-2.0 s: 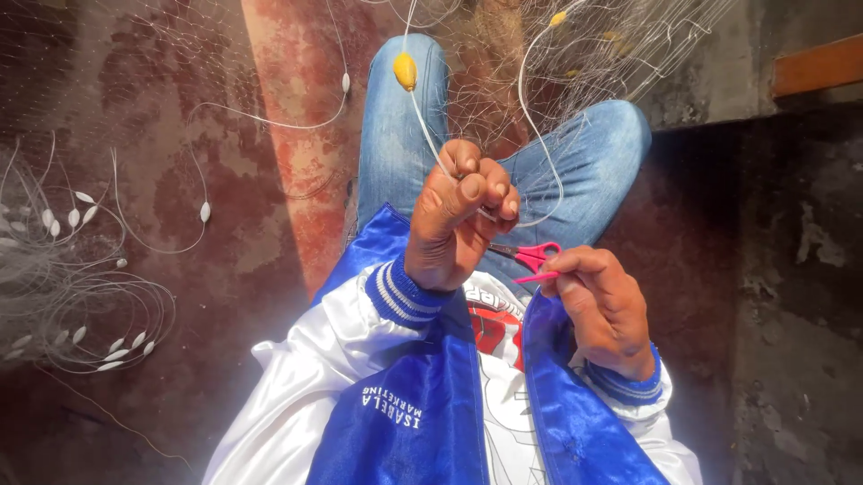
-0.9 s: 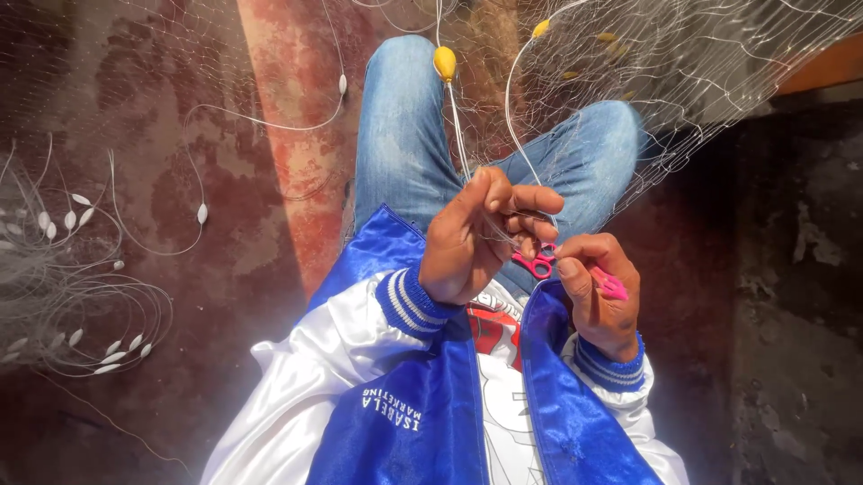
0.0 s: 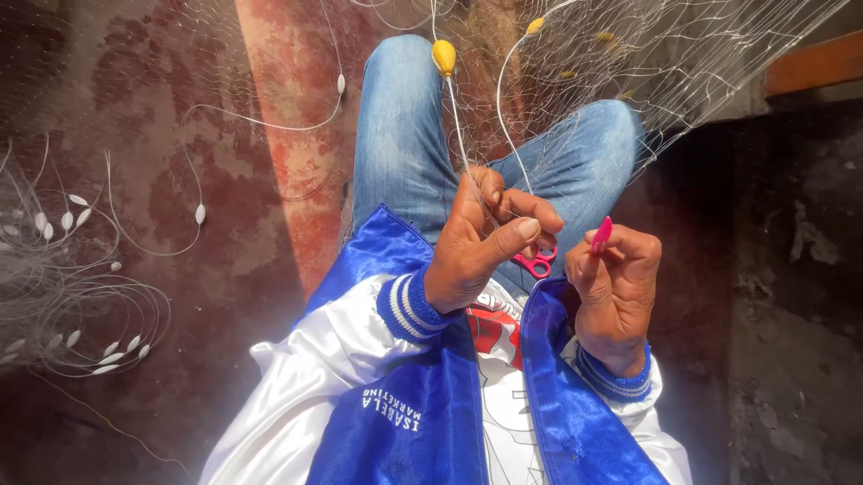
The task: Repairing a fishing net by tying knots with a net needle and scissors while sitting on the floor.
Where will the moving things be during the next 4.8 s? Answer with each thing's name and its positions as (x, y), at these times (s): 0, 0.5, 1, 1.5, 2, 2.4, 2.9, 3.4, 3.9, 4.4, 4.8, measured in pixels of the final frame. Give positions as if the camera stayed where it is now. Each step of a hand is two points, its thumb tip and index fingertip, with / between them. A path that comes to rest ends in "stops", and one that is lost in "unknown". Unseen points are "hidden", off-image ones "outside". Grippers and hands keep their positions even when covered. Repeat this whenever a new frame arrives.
pink net needle: (601, 236) (583, 232) (713, 271) (674, 269) (668, 287) (661, 284) (651, 283) (640, 274) (572, 236) (579, 235) (512, 307)
fishing net with white line and yellow floats: (512, 143) (510, 144) (514, 144) (516, 144) (507, 143) (502, 144) (504, 141) (502, 142) (498, 142) stops
left hand: (533, 225)/(496, 198) (549, 232)/(506, 203) (539, 224)/(502, 206) (545, 228)/(505, 206) (534, 221)/(495, 222) (541, 229)/(497, 222) (548, 240)/(499, 218) (546, 236)/(499, 219) (546, 237)/(497, 222) (552, 241)/(503, 222) (541, 228)/(490, 217)
right hand: (588, 257)/(593, 241) (577, 254)/(578, 235) (685, 280)/(678, 265) (625, 272)/(624, 249) (606, 248)/(613, 243) (606, 250)/(607, 244) (599, 249)/(605, 243) (595, 254)/(605, 232) (578, 239)/(575, 222) (561, 275)/(599, 228) (494, 329)/(482, 323)

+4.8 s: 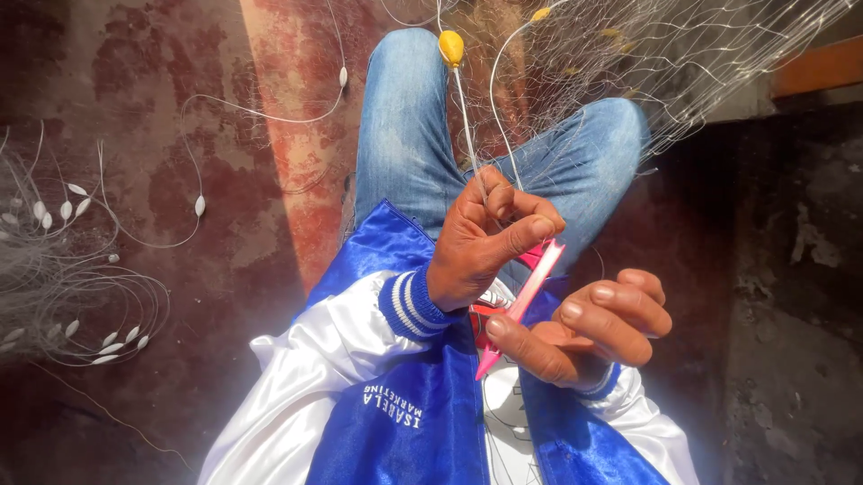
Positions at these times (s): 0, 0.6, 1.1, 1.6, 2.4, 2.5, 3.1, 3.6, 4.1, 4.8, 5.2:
pink net needle: (522, 304) (574, 247) (550, 312) (533, 393) (604, 375) (643, 370) (562, 379) (578, 229) (559, 234) (514, 355) (622, 390)
left hand: (551, 226)/(500, 214) (551, 228)/(503, 218) (552, 228)/(500, 219) (547, 225)/(496, 220) (539, 220)/(505, 227) (532, 210)/(511, 217) (558, 241)/(520, 220) (531, 211)/(522, 200) (537, 218)/(528, 204) (548, 227)/(523, 198) (550, 228)/(523, 197)
right hand: (502, 327)/(491, 320) (572, 255)/(567, 244) (530, 341)/(520, 322) (516, 374)/(518, 382) (588, 360)/(580, 355) (631, 369)/(618, 346) (566, 375)/(541, 353) (577, 233)/(567, 217) (547, 240)/(569, 223) (512, 354)/(500, 372) (617, 385)/(618, 377)

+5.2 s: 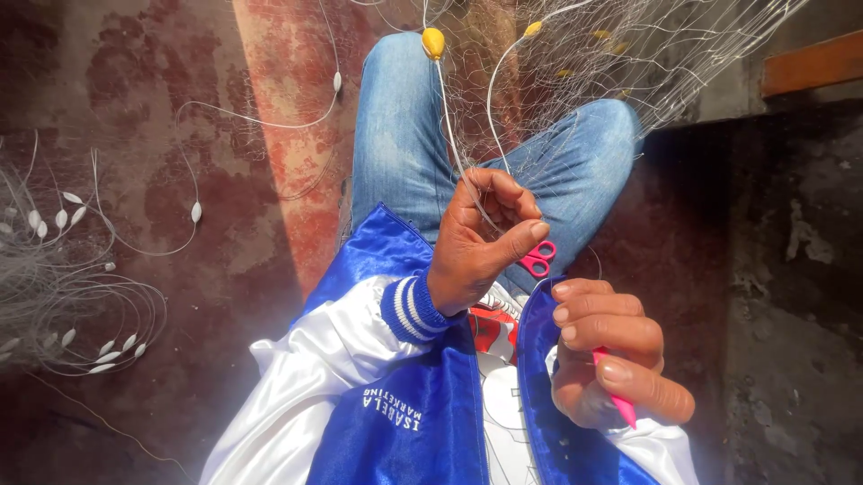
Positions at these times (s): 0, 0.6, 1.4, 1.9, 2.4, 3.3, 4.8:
pink net needle: (615, 391) (674, 318) (663, 239) (765, 309) (682, 280) (651, 254) (594, 278)
fishing net with white line and yellow floats: (496, 137) (489, 136) (561, 140) (655, 171) (627, 155) (610, 186) (580, 172)
left hand: (544, 229)/(516, 199) (548, 236)/(520, 209) (554, 209)/(556, 183) (624, 231)/(666, 232) (575, 175)/(587, 179) (530, 245)/(528, 252) (589, 247)/(547, 226)
right hand: (611, 386)/(611, 378) (691, 328)/(676, 315) (621, 238)/(607, 230) (725, 296)/(709, 287) (650, 272)/(634, 266) (676, 267)/(670, 255) (585, 321)/(572, 301)

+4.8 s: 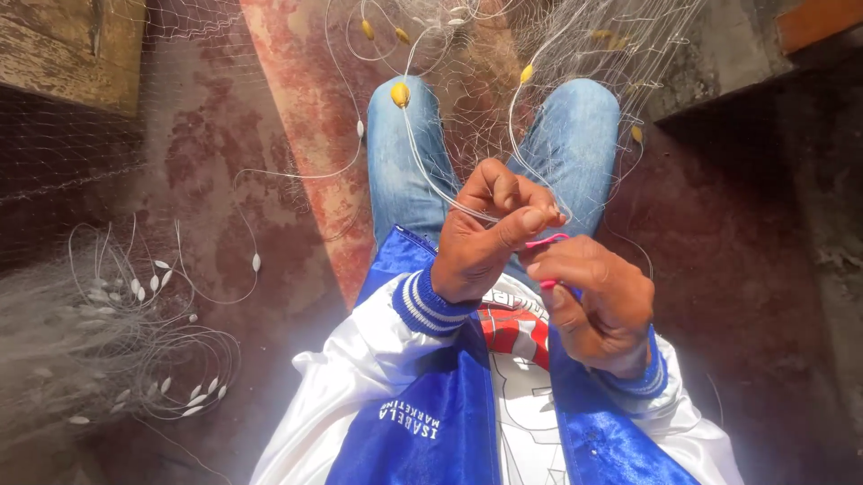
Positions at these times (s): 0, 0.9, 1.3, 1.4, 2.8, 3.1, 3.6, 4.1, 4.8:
pink net needle: (546, 244) (561, 242) (534, 283) (521, 284) (625, 264) (541, 291) (560, 273) (589, 287) (569, 315)
fishing net with white line and yellow floats: (519, 155) (518, 149) (520, 154) (522, 153) (502, 154) (500, 147) (475, 143) (490, 145) (481, 145)
left hand: (540, 218)/(505, 208) (546, 219)/(518, 213) (525, 219)/(500, 211) (532, 225)/(505, 216) (524, 204)/(498, 205) (521, 201)/(496, 205) (494, 188)/(472, 208) (491, 189)/(467, 198) (513, 206)/(467, 206)
right hand: (544, 283)/(532, 268) (532, 258)/(526, 241) (509, 325)/(488, 327) (497, 322)/(475, 333) (611, 267)/(612, 254) (518, 314)/(510, 286) (535, 278)/(532, 272) (558, 279)/(557, 251) (535, 321)/(515, 292)

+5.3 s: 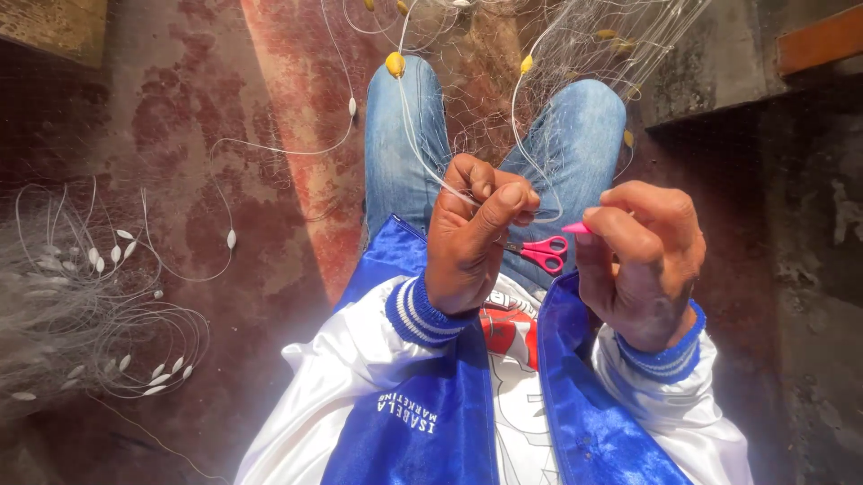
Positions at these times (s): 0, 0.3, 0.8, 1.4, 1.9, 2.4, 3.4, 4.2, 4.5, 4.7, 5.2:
pink net needle: (577, 229) (566, 212) (854, 375) (650, 319) (544, 309) (607, 269) (566, 222) (628, 206) (586, 211) (555, 246) (578, 311)
fishing net with white line and yellow floats: (520, 145) (527, 146) (526, 145) (522, 146) (536, 144) (495, 148) (494, 146) (484, 135) stops
left hand: (518, 187)/(486, 192) (536, 200)/(505, 206) (531, 196)/(501, 198) (528, 201)/(492, 197) (526, 206)/(497, 206) (489, 193)/(473, 192) (547, 233)/(532, 222) (512, 204)/(513, 217) (518, 205)/(521, 218) (519, 202)/(525, 215) (552, 222)/(517, 215)
right hand: (577, 236)/(583, 214) (566, 227)/(590, 212) outside/(789, 365) (626, 296)/(615, 281) (542, 300)/(525, 295) (579, 259)/(566, 253) (555, 230)/(566, 200) (613, 199)/(606, 186) (596, 205)/(583, 196) (570, 238)/(562, 230) (566, 340)/(546, 333)

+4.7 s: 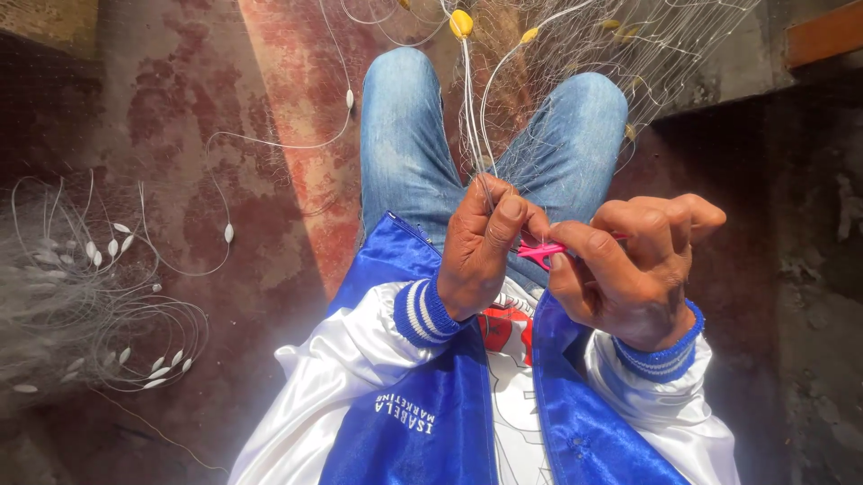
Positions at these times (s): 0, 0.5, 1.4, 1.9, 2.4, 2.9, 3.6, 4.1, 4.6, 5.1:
pink net needle: (553, 249) (576, 318) (750, 451) (754, 446) (588, 286) (564, 217) (564, 232) (572, 261) (623, 232) (606, 255)
left hand: (515, 203)/(523, 216) (551, 225)/(514, 217) (542, 203)/(498, 201) (545, 210)/(501, 209) (521, 200)/(509, 212) (519, 198)/(510, 216) (527, 201)/(515, 216) (550, 218)/(532, 212) (549, 219)/(528, 206) (546, 216)/(522, 206)
right hand: (569, 241)/(560, 233) (562, 349)/(543, 340) (725, 457)/(729, 479) (742, 460)/(719, 454) (590, 297)/(565, 284) (561, 222)/(553, 202) (548, 246)/(574, 210) (567, 287)/(564, 256) (591, 232)/(605, 207) (572, 245)/(564, 243)

